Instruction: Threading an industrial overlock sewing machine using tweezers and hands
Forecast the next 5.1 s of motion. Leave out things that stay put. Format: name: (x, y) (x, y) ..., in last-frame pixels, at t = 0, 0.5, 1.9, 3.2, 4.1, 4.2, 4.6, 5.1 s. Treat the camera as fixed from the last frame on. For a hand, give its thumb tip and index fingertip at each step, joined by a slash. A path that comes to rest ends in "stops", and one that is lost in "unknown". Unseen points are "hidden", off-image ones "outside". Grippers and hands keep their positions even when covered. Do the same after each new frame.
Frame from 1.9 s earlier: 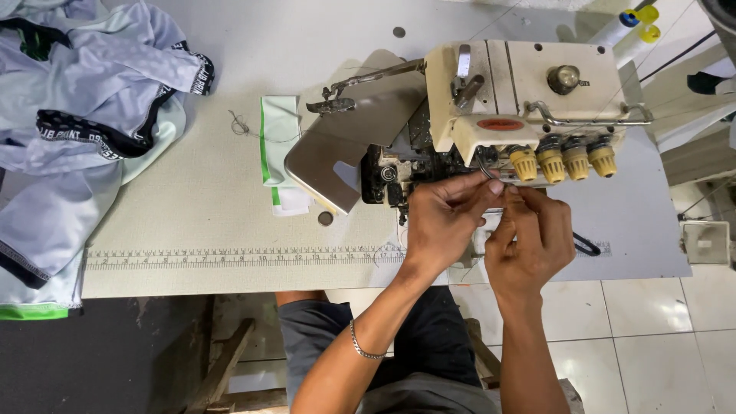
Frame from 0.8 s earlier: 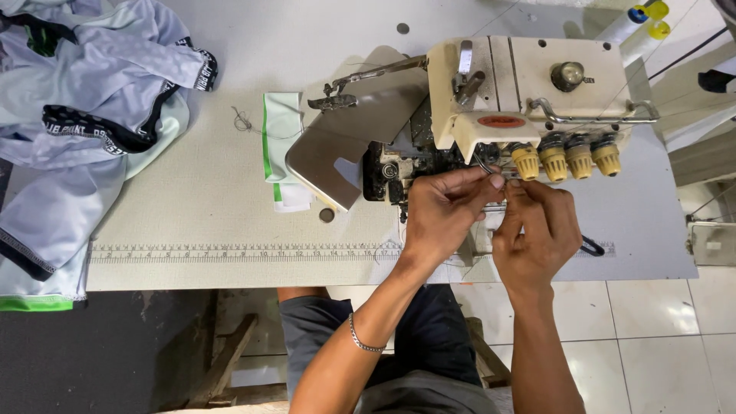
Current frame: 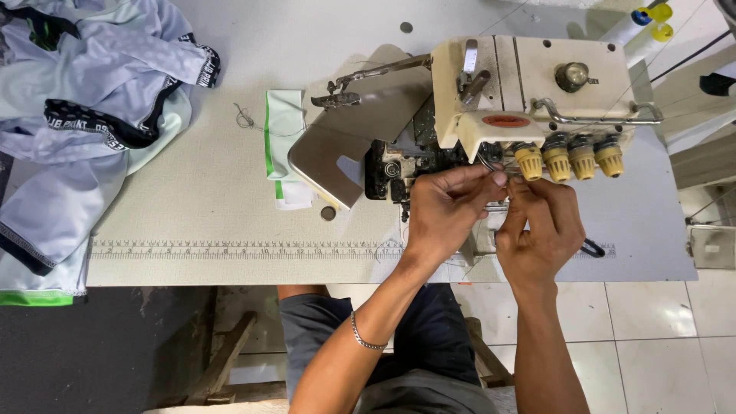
metal tweezers: (492, 167) (497, 171) (513, 218) (471, 218) stops
thin dark sewing thread: (505, 177) (499, 179) (467, 173) (430, 170) (454, 182) (455, 182) (461, 184) (462, 191)
left hand: (510, 180)/(502, 170) (495, 187)/(486, 173) (439, 160)/(438, 156) (410, 142)/(415, 143) (458, 169)/(452, 169) (455, 169)/(450, 174) (458, 179)/(454, 190) (454, 188)/(456, 196)
right hand: (520, 181)/(513, 183) (518, 179)/(511, 183) (518, 223)/(526, 217) (461, 218)/(472, 220) stops

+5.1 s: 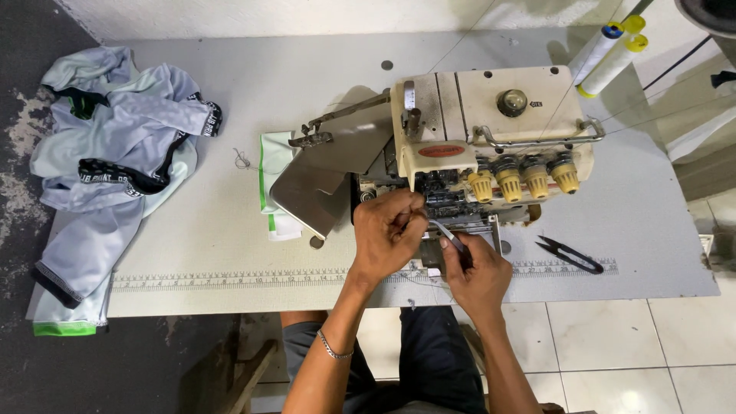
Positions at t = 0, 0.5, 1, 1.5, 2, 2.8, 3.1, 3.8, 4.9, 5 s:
thin dark sewing thread: (425, 214) (424, 213) (423, 213) (424, 213) (421, 214) (370, 189) (369, 191) (364, 184) stops
left hand: (419, 212)/(419, 219) (415, 213)/(414, 224) (415, 214)/(413, 225) (415, 214)/(413, 227) (412, 216)/(411, 230) (352, 186)/(357, 198) (353, 193)/(355, 207) (348, 172)/(347, 187) (348, 177)/(347, 192) (348, 176)/(344, 192)
right hand: (443, 239)/(454, 240) (444, 239)/(454, 242) (446, 239)/(455, 242) (446, 240)/(456, 242) (446, 240)/(456, 241) (448, 243)/(462, 243) (451, 246)/(464, 249) stops

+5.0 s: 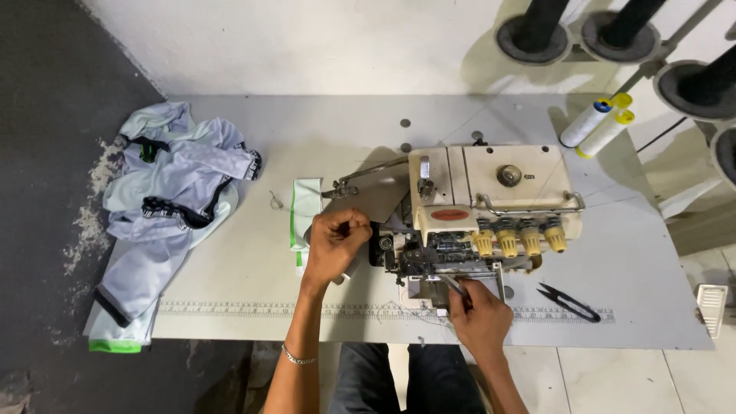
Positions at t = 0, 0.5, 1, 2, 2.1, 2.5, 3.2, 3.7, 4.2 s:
metal tweezers: (455, 286) (475, 296) (460, 302) (464, 276) (463, 272) (465, 280) (466, 267) hidden hidden
thin dark sewing thread: (377, 235) (381, 229) (375, 223) (314, 220) (309, 219) hidden hidden hidden hidden
left hand: (366, 228)/(362, 241) (368, 221)/(367, 224) (363, 213)/(369, 215) (301, 216)/(291, 203) (295, 215)/(282, 201) (312, 228)/(299, 206) (377, 235)/(368, 209) (425, 300)/(426, 296) (290, 266)/(297, 253)
right hand: (459, 290)/(459, 288) (464, 288)/(469, 283) (472, 298)/(447, 280) (466, 272)/(462, 264) (463, 269)/(460, 262) (466, 275)/(463, 271) (467, 267)/(462, 265) (409, 390)/(408, 389) outside/(408, 358)

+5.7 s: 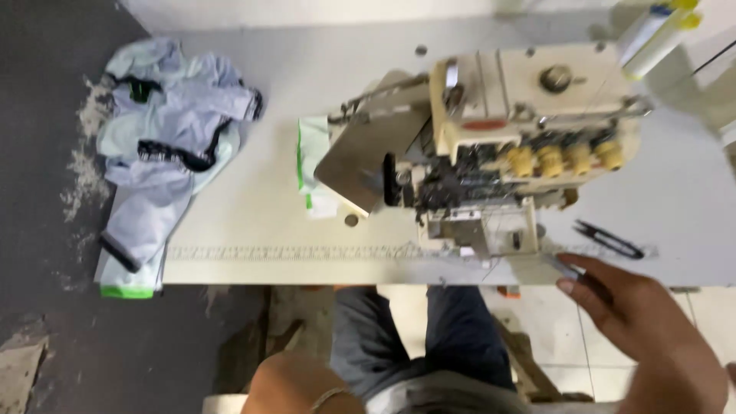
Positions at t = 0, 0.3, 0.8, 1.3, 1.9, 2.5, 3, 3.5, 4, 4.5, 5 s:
metal tweezers: (566, 269) (550, 240) (535, 244) (521, 248) (611, 212) (598, 207) (605, 211) (611, 210) (618, 215) stops
black thread snips: (609, 240) (609, 240) (609, 240) (609, 240) (609, 240) (609, 240) (609, 240) (609, 240) (594, 242) (582, 238) (502, 213)
right hand: (566, 287)/(563, 263) (553, 254)/(549, 237) (524, 310)/(513, 272) (518, 259)/(516, 234) (617, 224)/(616, 211) (605, 223)/(607, 204) (609, 220)/(611, 212) (610, 220)/(620, 209) (581, 249)/(580, 237) (571, 239)/(567, 232) (494, 211)/(503, 206)

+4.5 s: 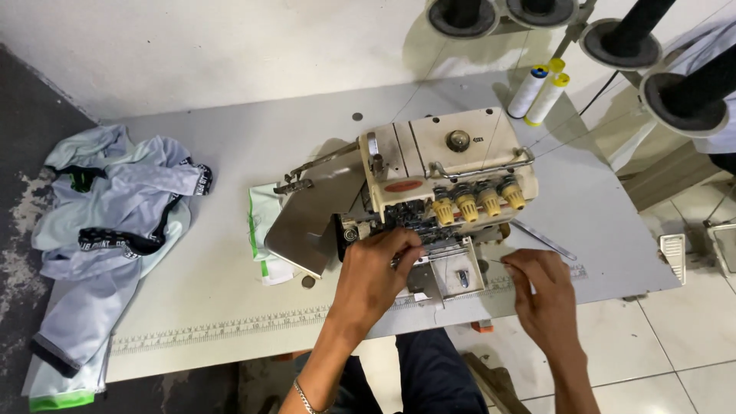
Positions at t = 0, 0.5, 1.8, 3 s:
metal tweezers: (543, 239) (543, 239) (535, 235) (465, 269)
black thread snips: (514, 266) (437, 254) (525, 263) (525, 263)
left hand: (423, 253)/(420, 246) (422, 281)/(437, 240) (413, 228)/(422, 223) (428, 244)/(411, 221)
right hand: (510, 267)/(505, 261) (435, 252)/(441, 247) (534, 242)/(545, 225) (474, 285)/(476, 267)

